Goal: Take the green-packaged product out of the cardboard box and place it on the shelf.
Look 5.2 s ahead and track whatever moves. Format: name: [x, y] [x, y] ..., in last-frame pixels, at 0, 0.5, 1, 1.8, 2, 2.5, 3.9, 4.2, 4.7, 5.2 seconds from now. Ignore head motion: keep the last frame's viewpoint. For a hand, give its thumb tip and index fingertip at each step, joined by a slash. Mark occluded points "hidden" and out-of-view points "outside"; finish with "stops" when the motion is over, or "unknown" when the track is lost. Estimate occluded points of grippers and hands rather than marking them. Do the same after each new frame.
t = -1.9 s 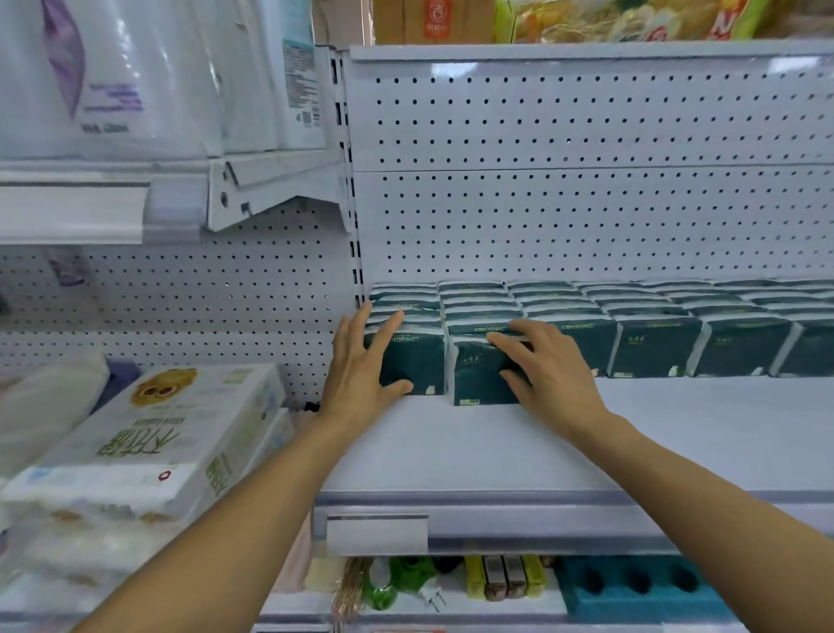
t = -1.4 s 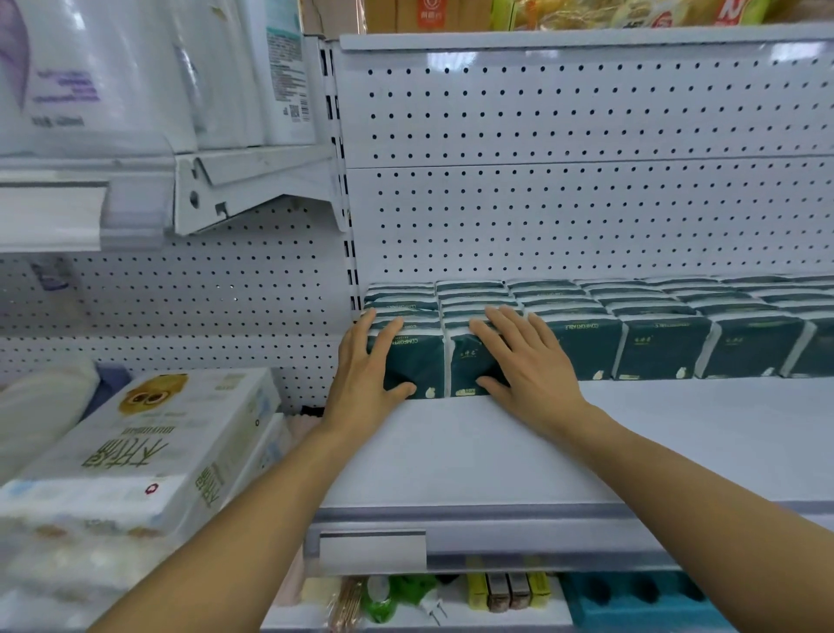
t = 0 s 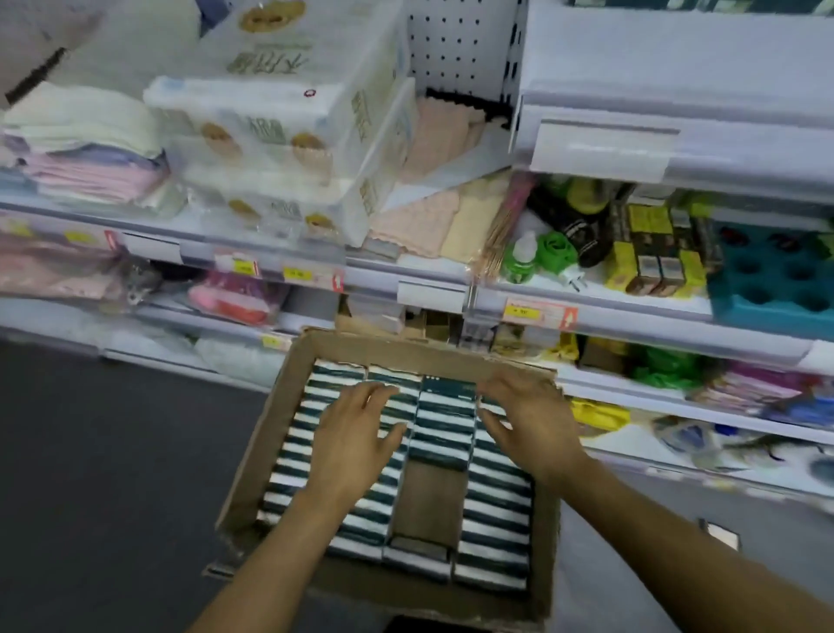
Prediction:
green tissue pack: [442, 440] [442, 440] [445, 441] [489, 364] [525, 311] outside outside stops
green tissue pack: [438, 457] [438, 457] [439, 461] [400, 407] [413, 349] outside outside outside outside outside
left hand: [404, 424]/[395, 394] [401, 486]/[414, 454] [406, 478]/[419, 455] [368, 369]/[375, 351] [369, 302]/[384, 283] outside outside outside outside outside
right hand: [481, 411]/[481, 396] [463, 434]/[459, 427] [455, 441]/[457, 431] [517, 345]/[504, 317] [573, 289]/[550, 260] outside outside outside outside outside

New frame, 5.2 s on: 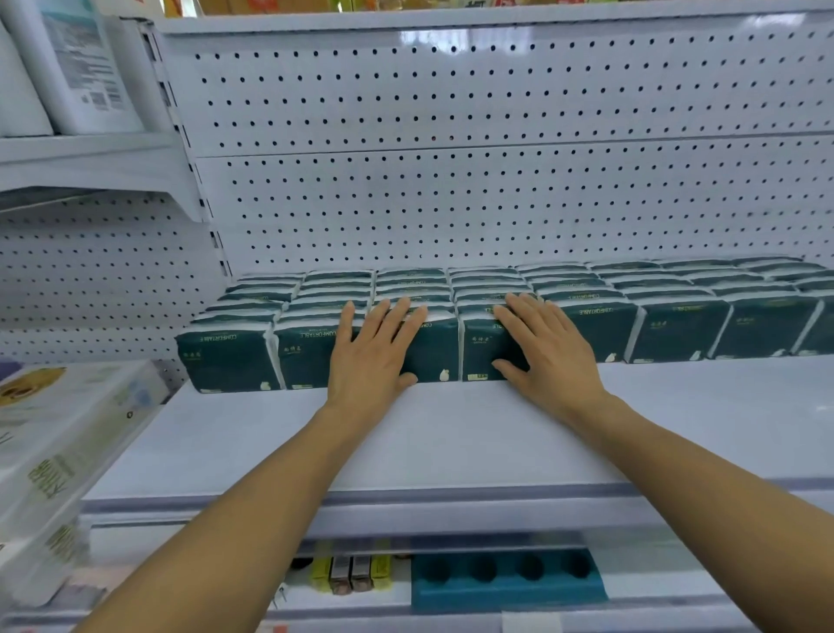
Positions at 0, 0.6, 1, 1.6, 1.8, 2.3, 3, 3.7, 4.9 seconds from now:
green tissue pack: hidden hidden outside outside outside outside outside outside [614, 362]
green tissue pack: hidden hidden outside outside outside outside outside outside [579, 420]
left hand: [420, 366]/[418, 298] [325, 518]/[308, 422] outside outside outside outside outside outside [524, 366]/[527, 359]
right hand: [501, 361]/[503, 309] [386, 491]/[401, 425] outside outside outside outside outside [454, 632]/[406, 599] [637, 371]/[627, 324]

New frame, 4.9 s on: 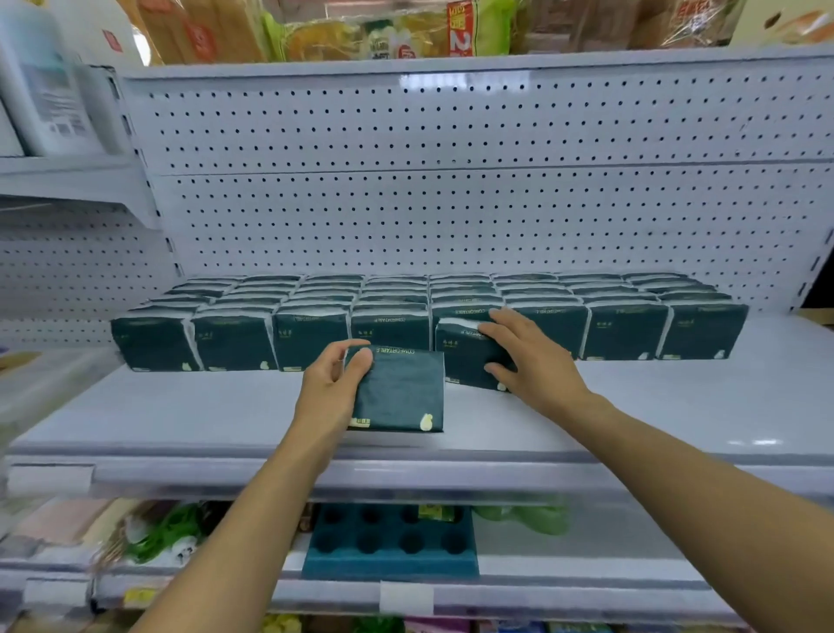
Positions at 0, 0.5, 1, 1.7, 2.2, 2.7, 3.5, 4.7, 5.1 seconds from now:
green tissue pack: [474, 354] [464, 340] [470, 337] stops
green tissue pack: [395, 389] [395, 376] [487, 385] [548, 350] [548, 346] [542, 342] [552, 336] stops
left hand: [362, 345]/[370, 342] [365, 338]/[372, 333] [464, 340]/[464, 332] [484, 357]/[484, 293] [479, 361]/[480, 297] [483, 355]/[483, 293] [377, 499]/[345, 436] outside outside
right hand: [490, 361]/[484, 321] [483, 352]/[475, 316] [488, 388]/[482, 340] [550, 366]/[554, 316] [538, 364]/[541, 309] [530, 356]/[536, 309] [459, 484]/[464, 422] outside outside

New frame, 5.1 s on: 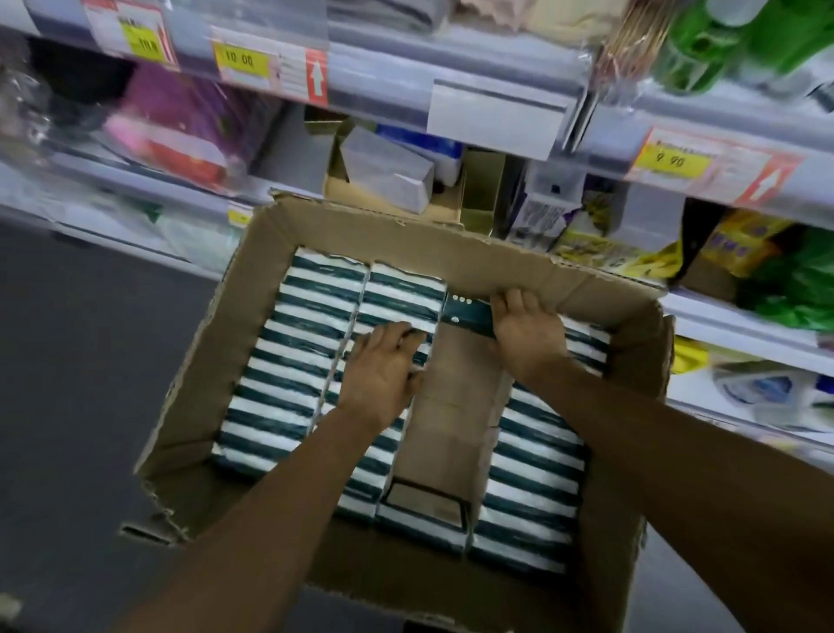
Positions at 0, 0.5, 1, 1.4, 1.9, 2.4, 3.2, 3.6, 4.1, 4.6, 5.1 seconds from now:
green tissue pack: [472, 315] [487, 317] [526, 381] [566, 396] outside hidden hidden hidden hidden hidden hidden
green tissue pack: [424, 519] [424, 519] [440, 512] [447, 506] [733, 548] hidden hidden hidden hidden hidden hidden
left hand: [413, 382]/[418, 342] [438, 469]/[449, 417] [415, 503]/[453, 471] [427, 512]/[441, 465] [760, 575]/[670, 466] unknown
right hand: [500, 326]/[500, 299] [503, 334]/[519, 311] [545, 386]/[556, 361] [588, 402]/[598, 366] outside unknown

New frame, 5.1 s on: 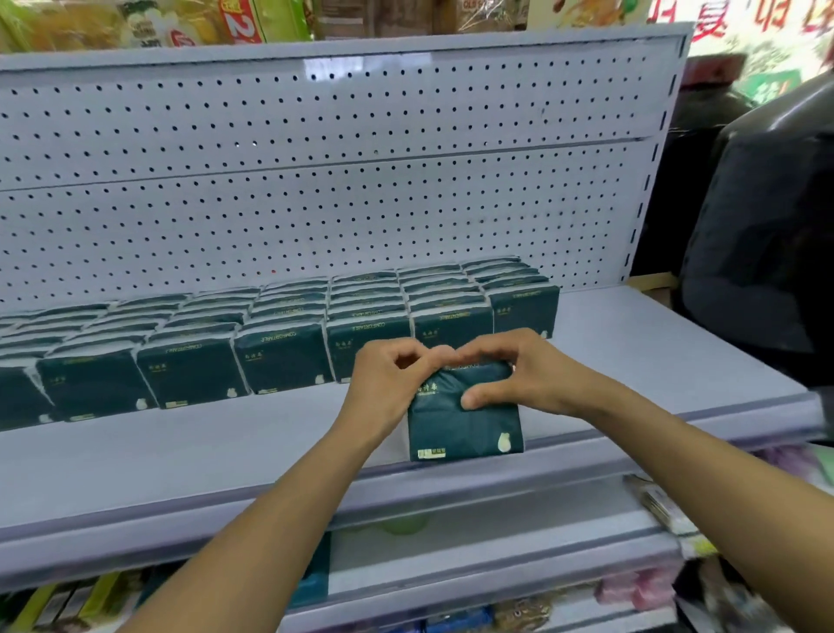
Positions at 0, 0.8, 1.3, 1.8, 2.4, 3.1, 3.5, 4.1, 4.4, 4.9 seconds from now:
green tissue pack: [464, 411] [534, 334] [522, 329] [528, 319] [528, 319] hidden hidden hidden hidden hidden
left hand: [450, 346]/[448, 369] [448, 350]/[449, 287] [448, 350]/[447, 287] [427, 403]/[399, 335] outside outside outside outside outside outside
right hand: [460, 403]/[446, 365] [541, 349]/[534, 300] [528, 343]/[515, 294] [492, 365]/[494, 313] outside/[91, 620] outside outside outside outside outside

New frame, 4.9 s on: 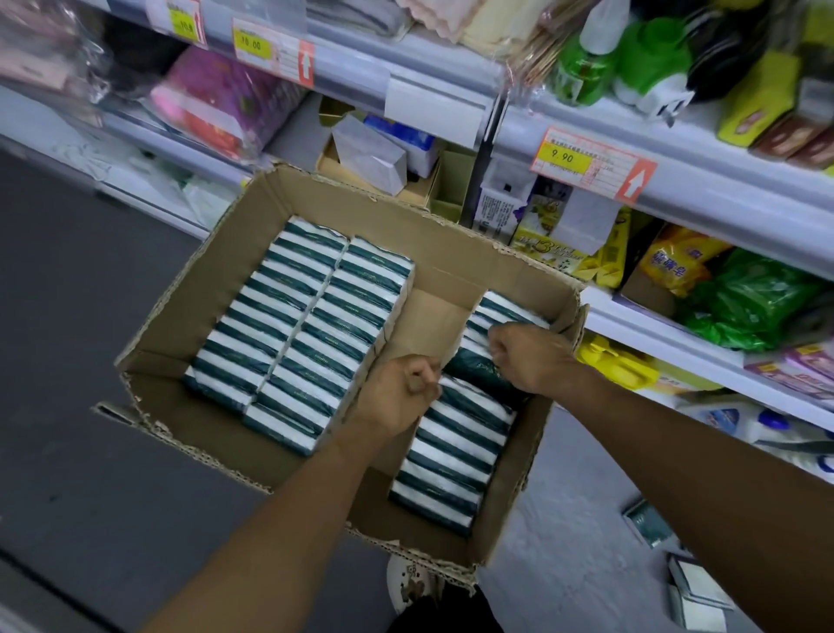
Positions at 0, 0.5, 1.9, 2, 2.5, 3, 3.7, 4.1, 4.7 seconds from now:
green tissue pack: [487, 367] [481, 338] hidden hidden hidden outside outside stops
green tissue pack: [472, 401] [405, 405] hidden hidden hidden hidden hidden hidden hidden
left hand: [435, 389]/[432, 394] [377, 310]/[381, 312] unknown
right hand: [500, 349]/[501, 357] [510, 299]/[515, 309] unknown

